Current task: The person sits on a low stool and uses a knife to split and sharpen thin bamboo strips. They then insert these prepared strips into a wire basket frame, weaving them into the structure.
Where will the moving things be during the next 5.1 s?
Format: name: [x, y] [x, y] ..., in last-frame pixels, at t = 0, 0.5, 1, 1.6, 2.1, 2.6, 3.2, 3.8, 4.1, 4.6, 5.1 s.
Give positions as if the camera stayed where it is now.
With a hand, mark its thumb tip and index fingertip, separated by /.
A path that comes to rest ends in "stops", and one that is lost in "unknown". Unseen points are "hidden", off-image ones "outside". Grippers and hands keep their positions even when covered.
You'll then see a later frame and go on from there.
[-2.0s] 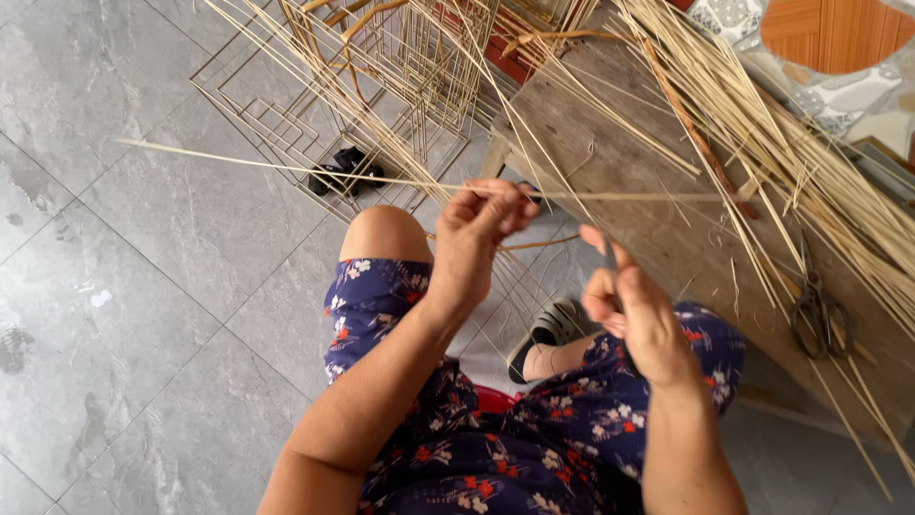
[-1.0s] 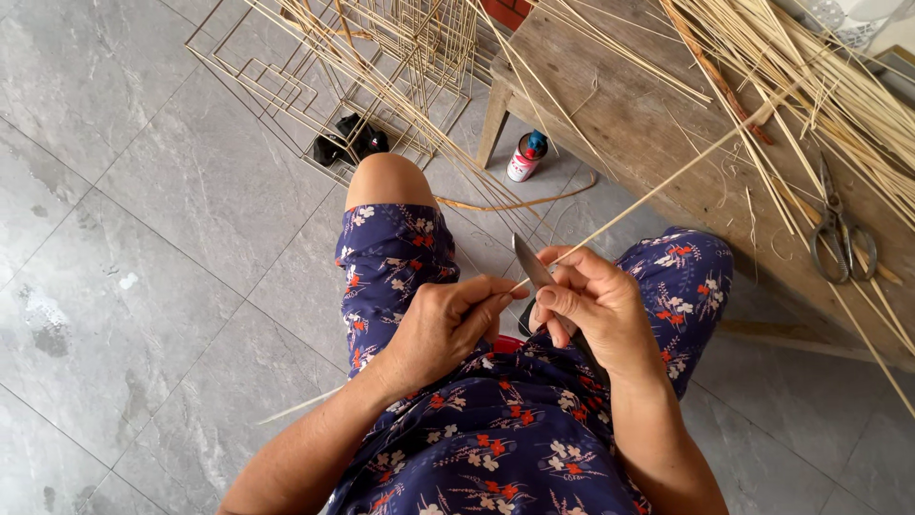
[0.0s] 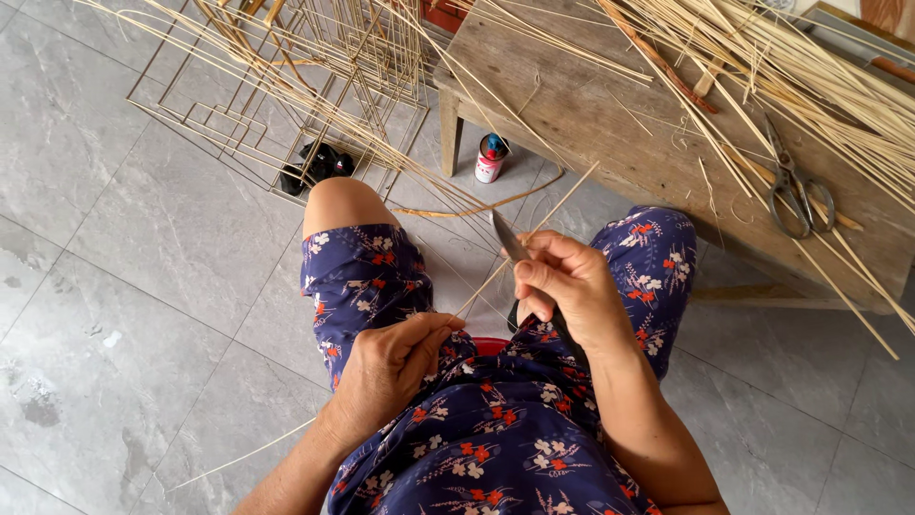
black-handled knife: [526, 266] [569, 259] [595, 253] [577, 267] [574, 258] [523, 301] [592, 309] [559, 299] [545, 314] [539, 332] [531, 349]
thin bamboo strip: [422, 340] [408, 355] [390, 368] [389, 344] [387, 360] [413, 340] [459, 297] [419, 332] [382, 370] [343, 409] [339, 407]
left hand: [445, 332]/[459, 324] [432, 347]/[446, 334] [420, 353]/[432, 339] [409, 325]/[426, 316] [414, 337]/[435, 333] [429, 329]/[451, 317] [352, 334]/[359, 311] [467, 291]/[485, 254] [478, 305]/[491, 273] [480, 287]/[496, 257] [492, 298]/[498, 268]
right hand: [521, 264]/[516, 251] [554, 236]/[546, 224] [588, 205]/[579, 200] [564, 244]/[556, 200] [563, 218]/[549, 199] [516, 280]/[494, 230] [580, 241]/[556, 210] [568, 264]/[546, 199] [548, 282]/[519, 221] [551, 289]/[518, 234] [540, 313]/[506, 257]

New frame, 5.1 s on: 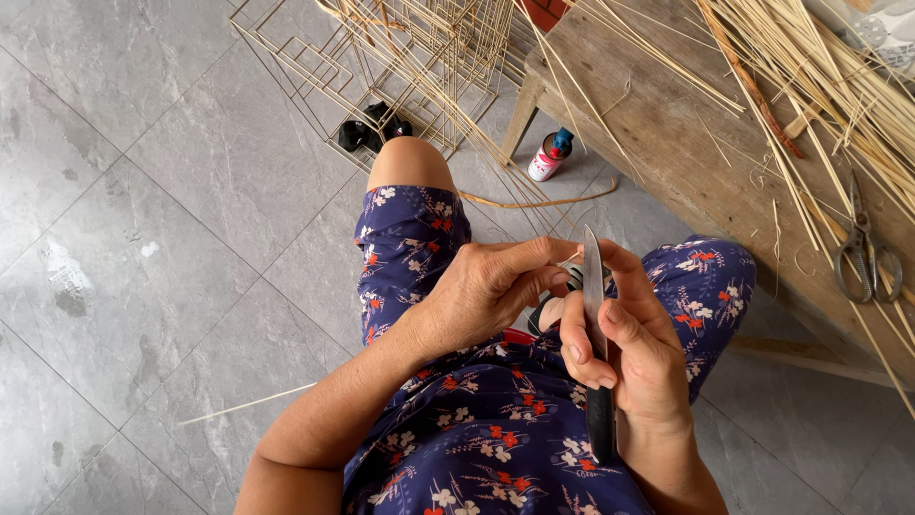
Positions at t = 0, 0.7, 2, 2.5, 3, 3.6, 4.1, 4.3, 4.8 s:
black-handled knife: [598, 338] [597, 340] [704, 307] [616, 335] [605, 336] stops
thin bamboo strip: [393, 351] [392, 353] [448, 224] [422, 259] [437, 321] [422, 326] stops
left hand: [566, 279]/[579, 250] [552, 279]/[580, 248] [441, 215]/[449, 191] [585, 272]/[601, 241] [587, 272]/[600, 230] [576, 271]/[599, 227] [568, 265]/[600, 224] stops
right hand: [618, 304]/[590, 242] [613, 307]/[588, 246] [752, 269]/[722, 238] [653, 299]/[619, 236] [641, 299]/[616, 227] [639, 298]/[616, 232] [642, 297]/[621, 230] [642, 297]/[617, 225] [640, 290]/[608, 226]

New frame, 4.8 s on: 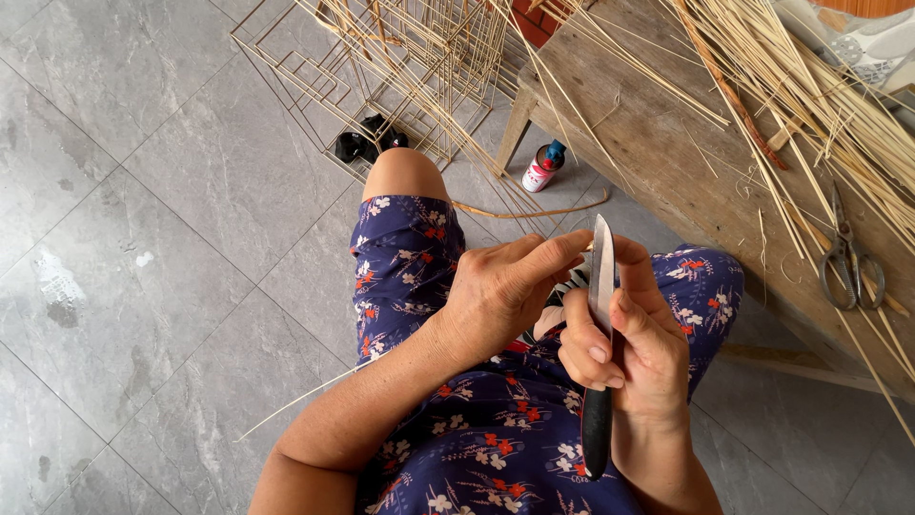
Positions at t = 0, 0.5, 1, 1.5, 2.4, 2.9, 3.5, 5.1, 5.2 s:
black-handled knife: [600, 338] [601, 337] [601, 332] [590, 332] [587, 331] [587, 326] [592, 322] [621, 258] [635, 252]
thin bamboo strip: [415, 332] [412, 333] [414, 335] [407, 335] [443, 302] [522, 255] [578, 232] [595, 115] [596, 114]
left hand: [559, 271]/[591, 233] [562, 271]/[591, 231] [575, 267]/[584, 232] [565, 260]/[582, 228] [559, 260]/[562, 247] [542, 265]/[548, 244] [542, 264]/[550, 251] unknown
right hand: [631, 297]/[600, 235] [630, 292]/[599, 235] [631, 285]/[596, 232] [618, 280]/[587, 235] [602, 271]/[575, 231] [601, 273]/[576, 227] [603, 261]/[573, 228] [620, 206]/[606, 191] [631, 199]/[631, 172]

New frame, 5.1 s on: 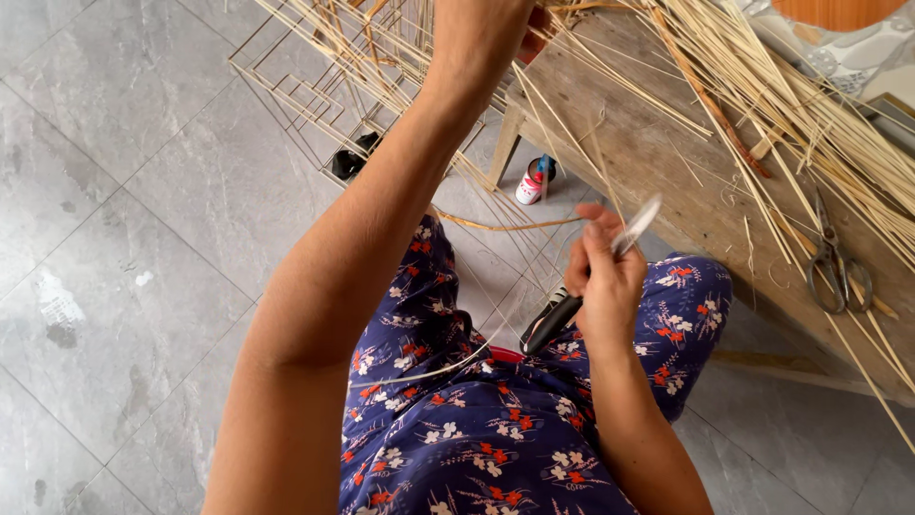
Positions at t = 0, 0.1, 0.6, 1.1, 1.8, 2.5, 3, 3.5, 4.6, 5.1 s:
black-handled knife: [593, 275] [605, 268] [636, 254] [700, 264] [730, 230] stops
metal scissors: [831, 245] [831, 245] [831, 245] [831, 245] [831, 245] [834, 252] [701, 217] [730, 218] [632, 88] [671, 122]
thin bamboo strip: [565, 136] [565, 135] [583, 161] [506, 127] [478, 161] [470, 166] [456, 180] [451, 175] [486, 125] [562, 166]
right hand: [591, 223]/[580, 208] [602, 217]/[602, 190] [645, 203]/[636, 195] [683, 214]/[675, 208] [811, 257]/[824, 231] [813, 261]/[824, 248] [698, 229]/[681, 216] [676, 222]/[696, 211] [640, 110]/[649, 75] [630, 131]/[659, 117]

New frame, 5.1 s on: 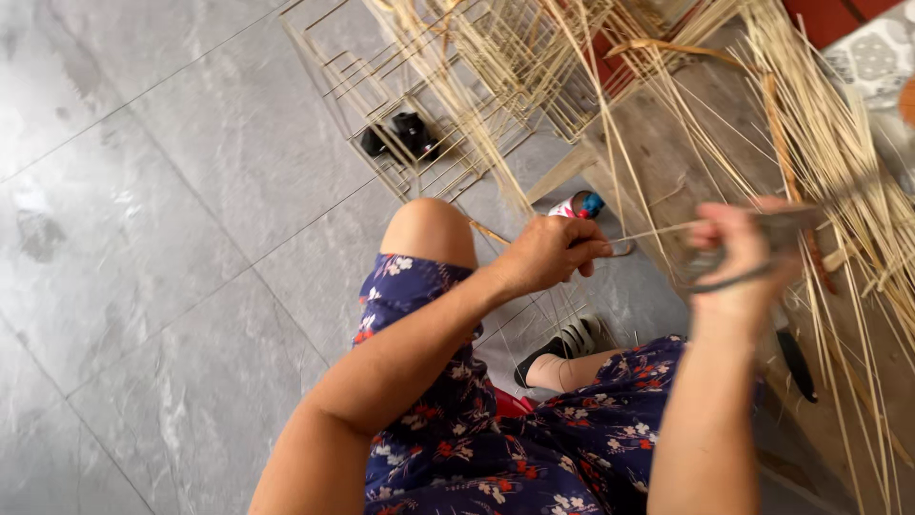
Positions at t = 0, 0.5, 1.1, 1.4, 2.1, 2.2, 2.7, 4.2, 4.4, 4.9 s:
metal scissors: [783, 229] [866, 395] [792, 405] [779, 390] [855, 385] [856, 393] outside [845, 388] [861, 436] outside
thin bamboo strip: [643, 235] [634, 261] [661, 327] [617, 322] [568, 270] [593, 258] [736, 293] [667, 257] [669, 270] [666, 291]
left hand: [603, 250]/[600, 252] [392, 174]/[395, 169] [578, 272]/[579, 243] [567, 250]/[578, 218] [546, 309]/[570, 295] [546, 316]/[570, 305] [536, 338]/[556, 336] [543, 307]/[550, 310] [541, 311]/[548, 314] [542, 320]/[547, 322]
right hand: [728, 218]/[764, 212] [906, 361]/[907, 362] [770, 368]/[779, 370] [742, 382]/[756, 366] [831, 391]/[868, 385] [841, 383]/[873, 378] outside [832, 410]/[854, 407] [854, 428]/[871, 414] outside

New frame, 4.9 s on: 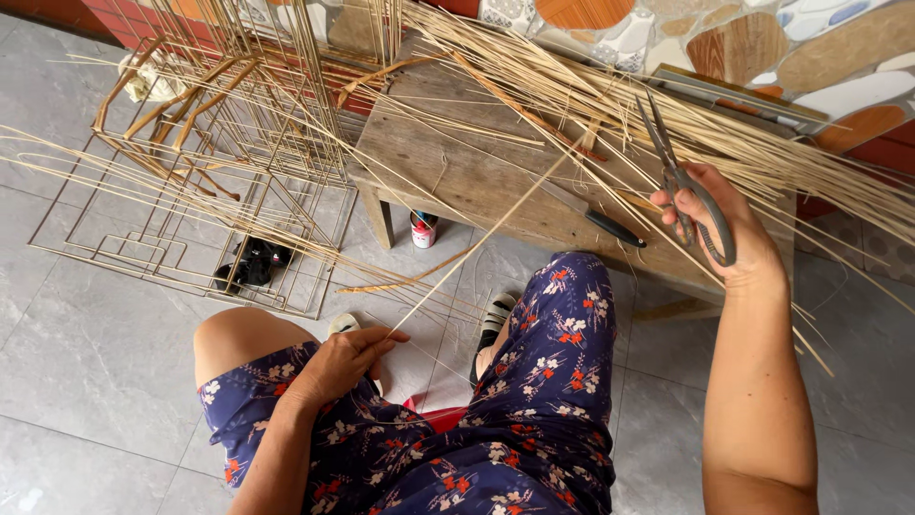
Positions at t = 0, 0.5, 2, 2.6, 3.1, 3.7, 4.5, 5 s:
metal scissors: [678, 177] [676, 155] [577, 172] [522, 197] [510, 200] [497, 196] stops
thin bamboo strip: [475, 249] [478, 253] [201, 227] hidden hidden hidden hidden hidden
thin bamboo strip: hidden hidden hidden hidden [651, 202] [633, 182] [725, 151] hidden
left hand: [391, 342]/[404, 338] [393, 342]/[404, 341] [191, 212]/[173, 215] [188, 194]/[147, 178] [352, 168]/[356, 159] [348, 166]/[351, 159] [342, 175]/[346, 167] [339, 173]/[343, 166]
right hand: [683, 194]/[674, 168] [675, 172]/[669, 151] [579, 187]/[592, 167] [539, 215]/[538, 185] [520, 220]/[518, 190] [647, 193]/[650, 191] [760, 160]/[762, 156] unknown

